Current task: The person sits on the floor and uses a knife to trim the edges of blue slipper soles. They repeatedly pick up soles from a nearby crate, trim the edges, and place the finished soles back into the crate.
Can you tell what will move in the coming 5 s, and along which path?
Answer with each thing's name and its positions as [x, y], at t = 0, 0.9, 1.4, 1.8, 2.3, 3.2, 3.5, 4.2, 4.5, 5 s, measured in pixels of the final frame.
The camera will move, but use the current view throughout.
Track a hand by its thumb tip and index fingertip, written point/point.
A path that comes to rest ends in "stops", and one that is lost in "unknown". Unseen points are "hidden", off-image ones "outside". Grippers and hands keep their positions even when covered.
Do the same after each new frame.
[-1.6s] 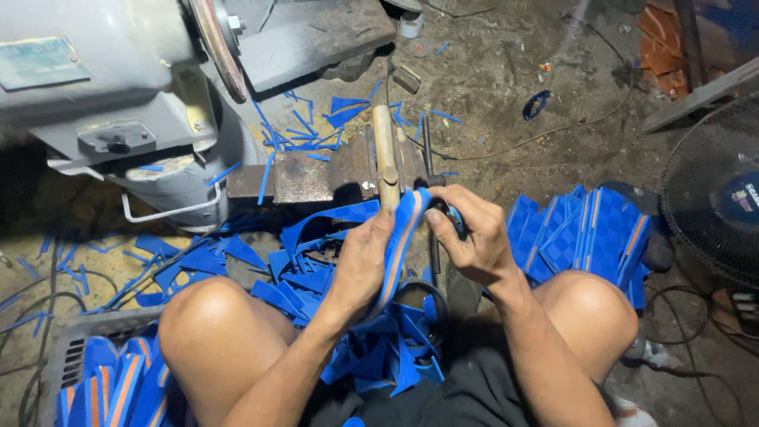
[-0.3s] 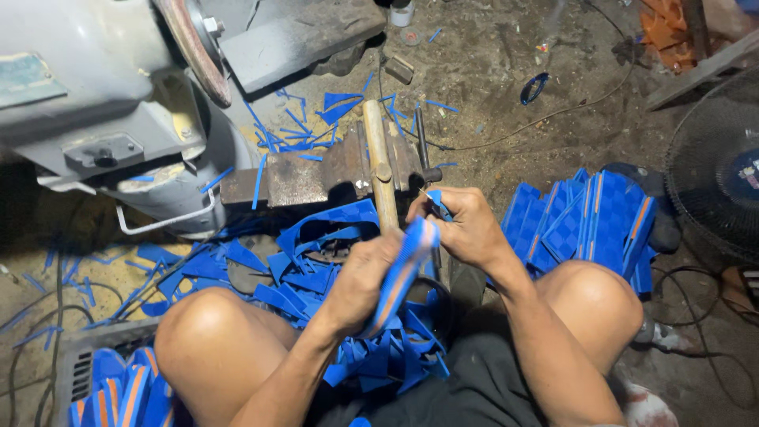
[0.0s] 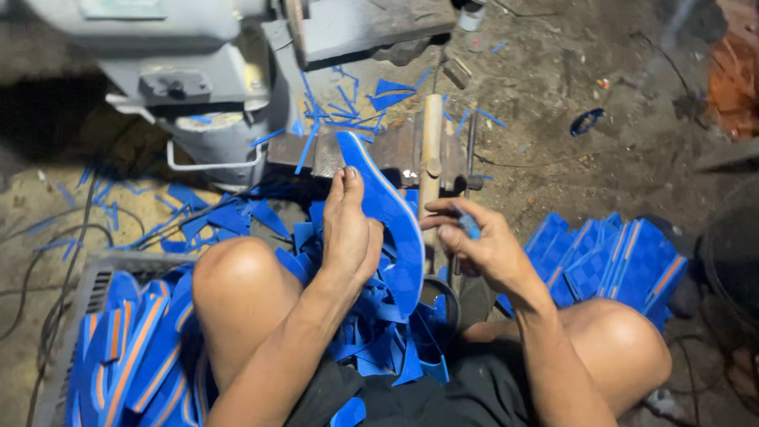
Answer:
blue-handled knife: [467, 223] [470, 206] [469, 216] [470, 213] [459, 217] [465, 215] [478, 222] [736, 254] [758, 268] [657, 235]
trimmed blue sole with orange stripe: [389, 225] [111, 254] [164, 358] [83, 340] [77, 396] [30, 376] [22, 371] hidden hidden hidden
blue sole with rectangular untrimmed sheet: hidden hidden hidden hidden hidden hidden hidden [543, 250] [542, 251] [562, 177]
left hand: [351, 170]/[369, 159] [197, 271]/[184, 213] [167, 374]/[129, 339] [93, 387]/[60, 361] [81, 407]/[64, 375] [36, 395]/[39, 381] [12, 405]/[16, 387] [540, 287]/[526, 275] [568, 286]/[544, 264] [520, 256]/[510, 231]
right hand: [441, 232]/[431, 215] [447, 209]/[445, 213] [442, 218]/[442, 216] [446, 218]/[448, 218] [437, 224]/[438, 223] [442, 221]/[446, 222] [451, 225]/[455, 233] [708, 221]/[696, 230] [732, 240]/[718, 244] [622, 213]/[618, 214]

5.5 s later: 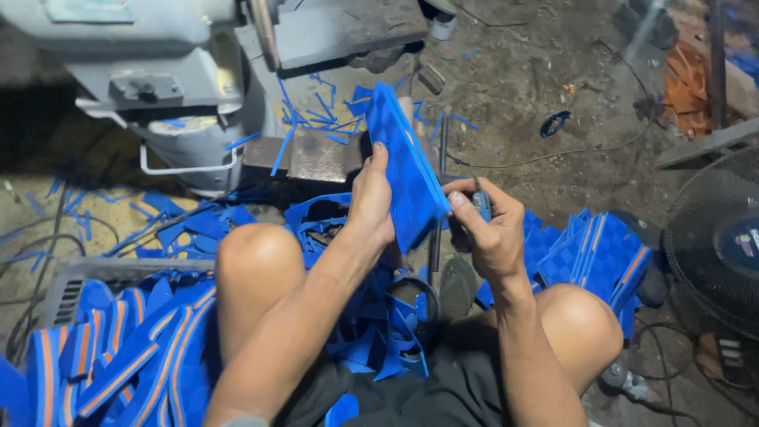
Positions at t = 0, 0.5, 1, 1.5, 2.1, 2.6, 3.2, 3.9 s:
blue-handled knife: [480, 205] [439, 226] [451, 216] [456, 209] [455, 209] [453, 217] hidden hidden
blue sole with rectangular untrimmed sheet: [403, 168] [384, 166] [387, 174] [391, 173] [394, 166] [395, 165] [418, 185] [407, 221]
left hand: [379, 142]/[408, 150] [358, 139]/[392, 148] [358, 148]/[388, 154] [364, 149]/[387, 158] [371, 138]/[396, 143] [373, 149]/[398, 158] [393, 169]/[416, 171] [394, 190]/[414, 205]
right hand: [455, 199]/[446, 197] [411, 226]/[407, 211] [423, 215]/[420, 207] [421, 216]/[417, 206] [417, 234]/[420, 219] [412, 228]/[409, 213] [419, 203]/[430, 195] [440, 229]/[426, 208]

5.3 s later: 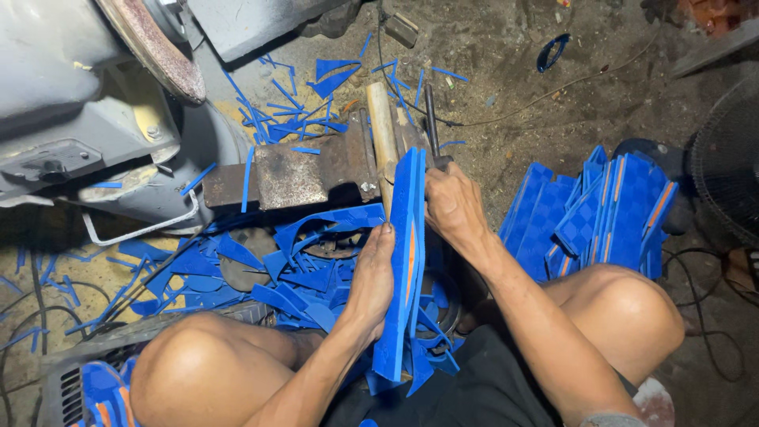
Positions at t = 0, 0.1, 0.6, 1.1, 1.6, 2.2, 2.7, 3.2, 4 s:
blue-handled knife: hidden hidden [479, 158] [455, 222] [451, 241] [460, 247] [462, 254] [493, 221] [459, 241]
blue sole with rectangular untrimmed sheet: [403, 263] [403, 264] [401, 277] [405, 270] [405, 270] [415, 280] [409, 300] [388, 327] [354, 155]
left hand: [387, 228]/[406, 224] [387, 228]/[405, 224] [387, 225]/[414, 242] [395, 219]/[416, 225] [391, 228]/[413, 243] [404, 237]/[408, 257] [403, 252]/[425, 275] [417, 247]/[440, 265] [331, 175]/[379, 148]
right hand: [417, 191]/[421, 188] [418, 186]/[424, 183] [452, 174]/[441, 163] [445, 225]/[432, 199] [458, 251]/[445, 221] [446, 255]/[438, 236] [461, 256]/[448, 241] [460, 228]/[446, 213] [441, 221]/[441, 202]

